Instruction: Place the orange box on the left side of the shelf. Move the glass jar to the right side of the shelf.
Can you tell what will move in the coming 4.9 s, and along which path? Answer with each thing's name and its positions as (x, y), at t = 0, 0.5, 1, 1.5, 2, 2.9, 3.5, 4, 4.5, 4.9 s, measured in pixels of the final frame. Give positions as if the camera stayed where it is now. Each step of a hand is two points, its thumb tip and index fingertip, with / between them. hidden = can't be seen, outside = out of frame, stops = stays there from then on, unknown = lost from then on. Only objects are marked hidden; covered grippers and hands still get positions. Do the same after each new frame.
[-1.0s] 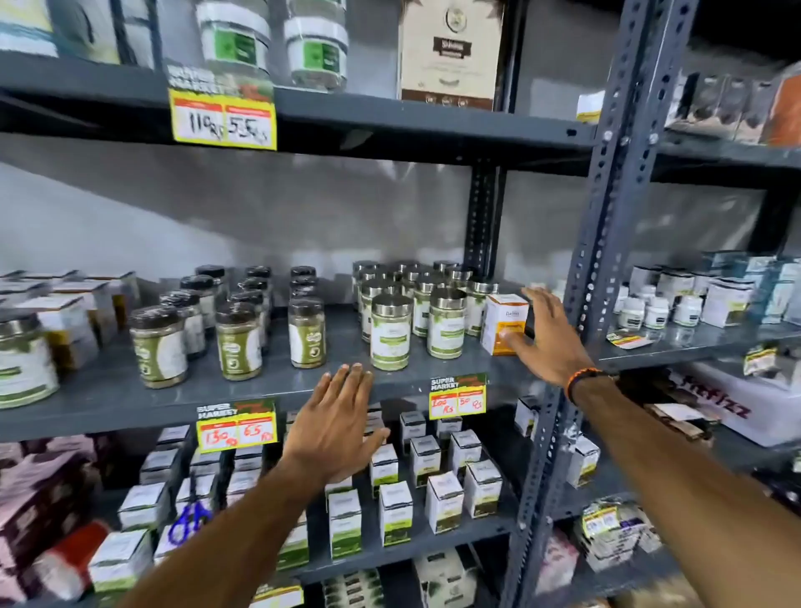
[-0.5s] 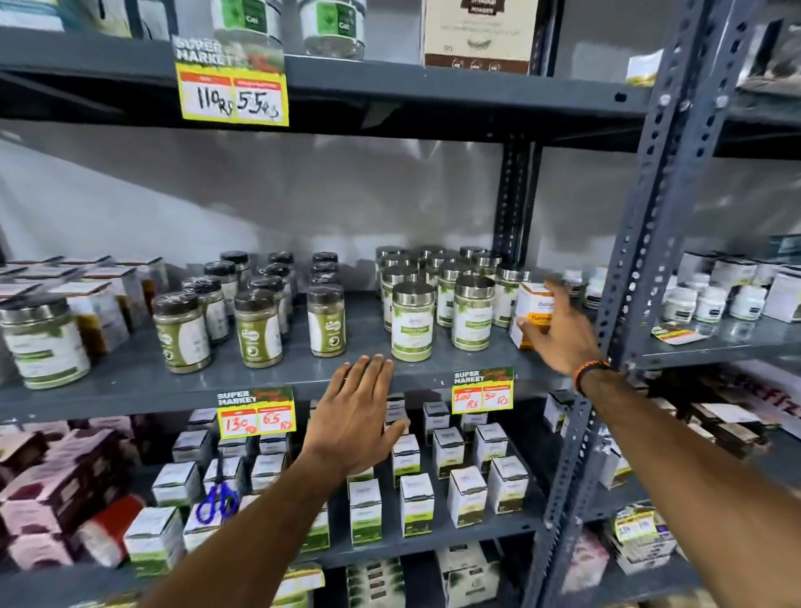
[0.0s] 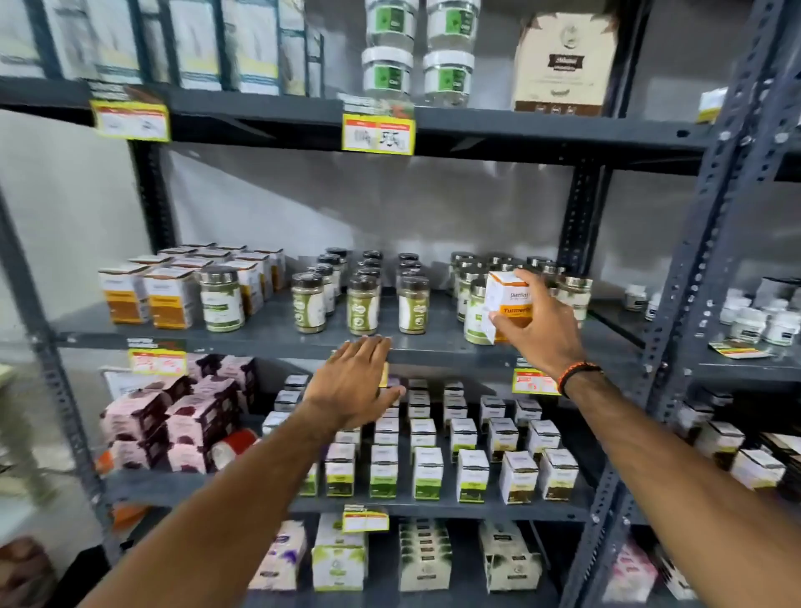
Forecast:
orange and white turmeric box: (508, 306) (282, 296) (266, 306) (252, 306) stops
glass jar with silver lid and white-green label: (222, 300) (222, 300) (222, 300) (222, 300) (219, 299) (336, 293) (609, 318) (595, 323) (589, 318) (590, 318)
left hand: (406, 384)/(389, 335) (128, 354)/(111, 318) (111, 350)/(106, 314) (110, 351)/(105, 312) (112, 352)/(104, 313) (161, 341)/(152, 305) (475, 368)/(452, 330) stops
right hand: (495, 316)/(517, 274) (254, 301)/(281, 261) (232, 312)/(260, 273) (209, 295)/(250, 261) (188, 283)/(234, 279) (316, 267)/(349, 258) (596, 294)/(623, 281) (581, 309)/(612, 289) (575, 341)/(595, 328) (579, 350)/(592, 330)

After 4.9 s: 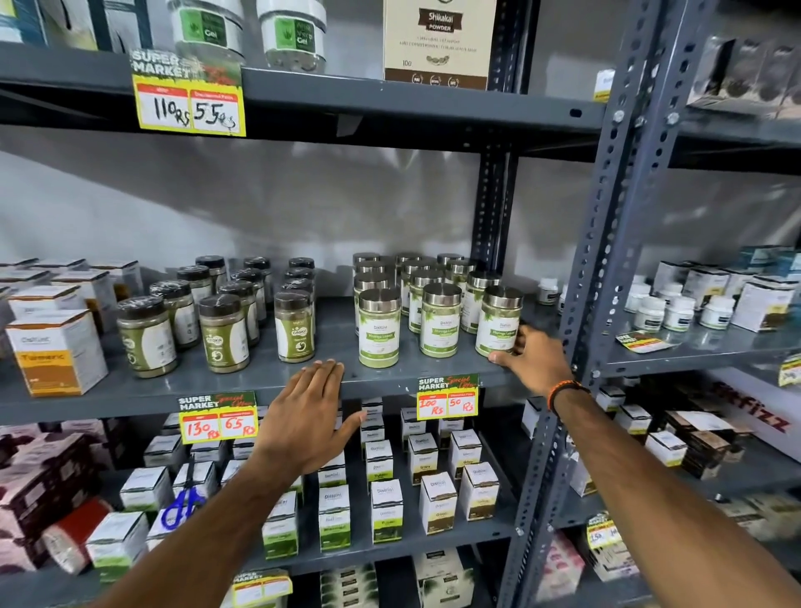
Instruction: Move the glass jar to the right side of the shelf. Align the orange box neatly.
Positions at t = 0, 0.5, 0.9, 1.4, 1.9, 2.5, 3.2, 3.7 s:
orange and white turmeric box: (58, 353) (58, 353) (58, 353) (58, 353) (58, 353) (64, 351) (42, 349) (54, 346)
left hand: (364, 410)/(337, 360) (365, 410)/(337, 360) (366, 410)/(337, 361) (343, 434)/(314, 372) outside outside outside outside
right hand: (488, 362)/(502, 336) (487, 357)/(502, 334) (488, 358)/(504, 339) (495, 362)/(533, 335) (171, 403)/(207, 350) outside/(45, 307) outside/(34, 304) outside/(23, 361)

